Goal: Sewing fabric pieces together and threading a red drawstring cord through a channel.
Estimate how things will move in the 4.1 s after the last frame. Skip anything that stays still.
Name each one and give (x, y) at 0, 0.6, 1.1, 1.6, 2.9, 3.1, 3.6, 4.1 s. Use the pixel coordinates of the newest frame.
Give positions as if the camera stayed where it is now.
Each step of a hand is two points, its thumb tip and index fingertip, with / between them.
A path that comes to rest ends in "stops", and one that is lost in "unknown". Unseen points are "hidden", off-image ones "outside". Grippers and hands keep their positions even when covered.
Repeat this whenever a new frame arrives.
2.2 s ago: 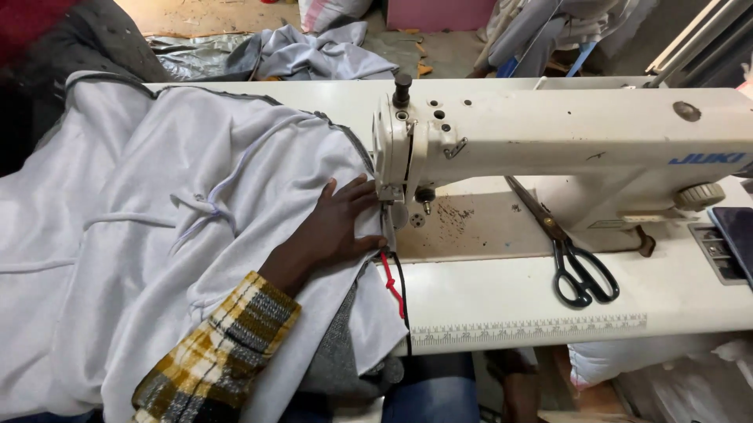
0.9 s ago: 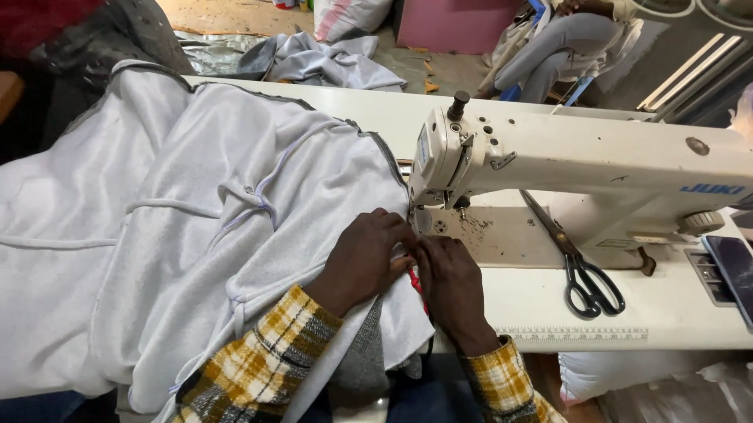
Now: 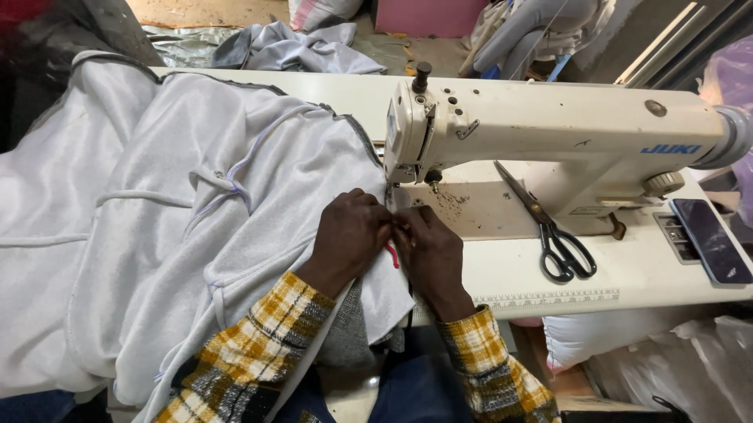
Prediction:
light grey inside-out garment: (200, 217) (184, 226) (184, 231) (187, 226) (227, 216) (198, 217) stops
black drawstring cord: (411, 288) (409, 288) (411, 310) (411, 313) (408, 259) stops
red drawstring cord: (393, 254) (393, 254) (391, 245) (387, 232) (396, 226) stops
left hand: (392, 225)/(388, 225) (380, 217)/(384, 206) (382, 207)/(387, 192) (383, 201)/(386, 189) (383, 192)/(384, 162) (384, 189)/(390, 167) (378, 189)/(385, 189) (378, 190)/(391, 187)
right hand: (395, 230)/(395, 218) (396, 234)/(395, 233) (396, 224)/(390, 224) (397, 224)/(392, 219) (647, 228)/(669, 204) (636, 231)/(639, 202) (624, 250)/(610, 224) (620, 240)/(643, 202)

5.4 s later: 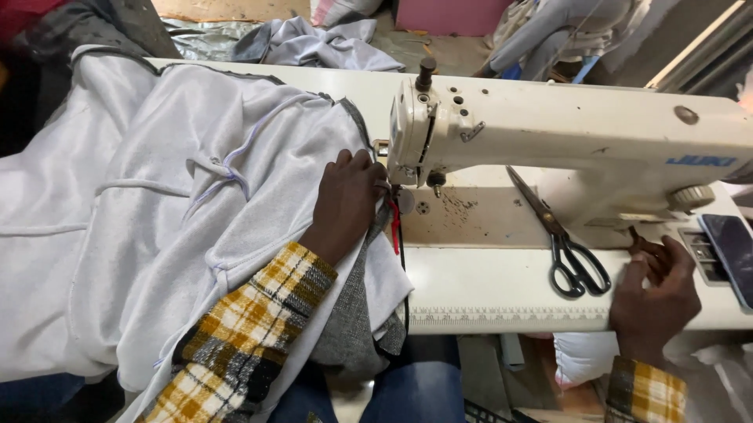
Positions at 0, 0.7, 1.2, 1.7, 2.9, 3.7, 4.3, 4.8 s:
light grey inside-out garment: (188, 211) (207, 222) (212, 222) (184, 227) stops
black-handled scissors: (559, 235) (559, 235) (562, 253) (505, 388) (571, 270) (556, 245) stops
black drawstring cord: (404, 258) (404, 258) (404, 258) (373, 321) (338, 258) (369, 223) (370, 254) (409, 250)
left hand: (382, 188)/(385, 179) (410, 333)/(406, 325) (395, 382)/(391, 359) (363, 409)/(384, 419) (338, 382)/(337, 376) (354, 233)/(357, 225) (368, 259)/(373, 248) (401, 257)/(399, 251)
right hand: (644, 260)/(666, 239) (609, 332)/(607, 316) (564, 298)/(581, 308) outside (548, 307)/(581, 317) (394, 296)/(391, 289) (408, 277)/(396, 257) (442, 263)/(451, 266)

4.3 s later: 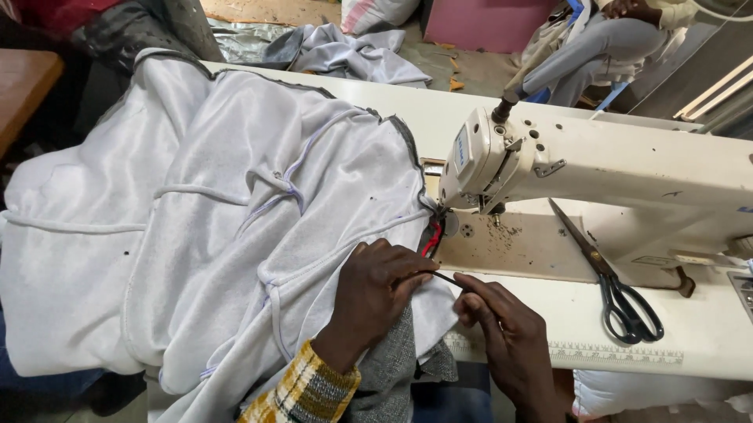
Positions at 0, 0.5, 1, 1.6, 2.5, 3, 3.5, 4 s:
black drawstring cord: (441, 276) (475, 274) (483, 282) (478, 279) (473, 270) (472, 272) (467, 268) (489, 275)
left hand: (427, 278)/(434, 268) (457, 278)/(454, 271) (470, 285)/(475, 275) (470, 291)/(471, 276) (465, 273)/(474, 267) (473, 281)/(467, 278) (476, 276)/(464, 285) (471, 269)/(468, 270)
right hand: (469, 300)/(455, 278) (500, 287)/(508, 291) (491, 291)/(489, 273) (484, 278)/(476, 270) (479, 275)/(464, 276) (477, 278)/(472, 271) (477, 289)/(475, 279) (497, 281)/(493, 260)

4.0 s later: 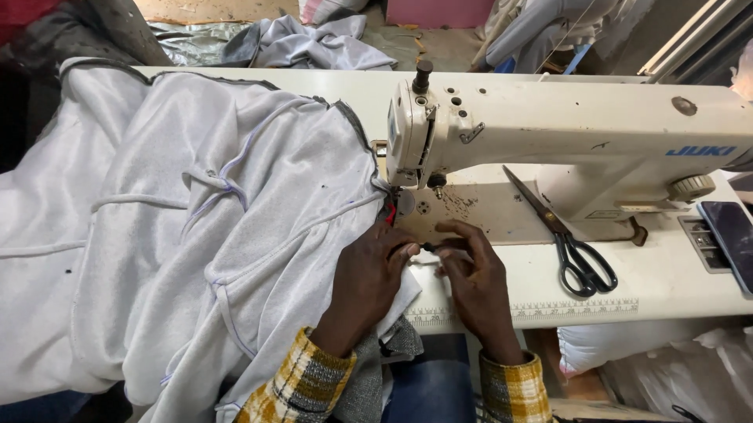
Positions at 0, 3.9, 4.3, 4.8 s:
light grey inside-out garment: (188, 223) (55, 256) (37, 272) (43, 272)
black-handled scissors: (561, 234) (418, 314) (317, 274) (446, 251)
black drawstring cord: (426, 247) (301, 163) (305, 156) (327, 214)
red drawstring cord: (391, 214) (259, 224) (258, 230) (272, 233)
left hand: (414, 243)/(415, 245) (225, 163)/(239, 198) (226, 170)/(235, 199) (257, 206)/(253, 203)
right hand: (443, 252)/(438, 232) (444, 346)/(413, 350) (333, 295)/(334, 314) unknown

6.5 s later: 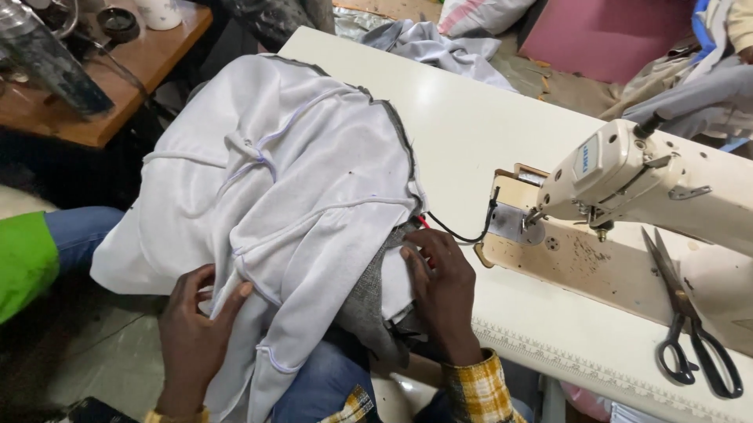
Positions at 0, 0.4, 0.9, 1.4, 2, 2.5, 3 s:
light grey inside-out garment: (271, 211) (268, 220) (292, 202) (305, 192) (351, 194) (322, 200) (307, 202)
red drawstring cord: (422, 222) (441, 236) (460, 249) (480, 261) (480, 261) (480, 261) (413, 248)
left hand: (242, 286)/(220, 274) (194, 286)/(210, 308) (403, 207)/(388, 223) (402, 210)/(380, 231) (475, 242)/(462, 237) (459, 229)/(460, 214) (416, 197)/(423, 189)
right hand: (407, 249)/(407, 241) (437, 255)/(427, 248) (430, 256)/(438, 256) (451, 291)/(450, 273) (642, 355)/(641, 352) (643, 349)/(642, 345) (422, 257)/(428, 237)

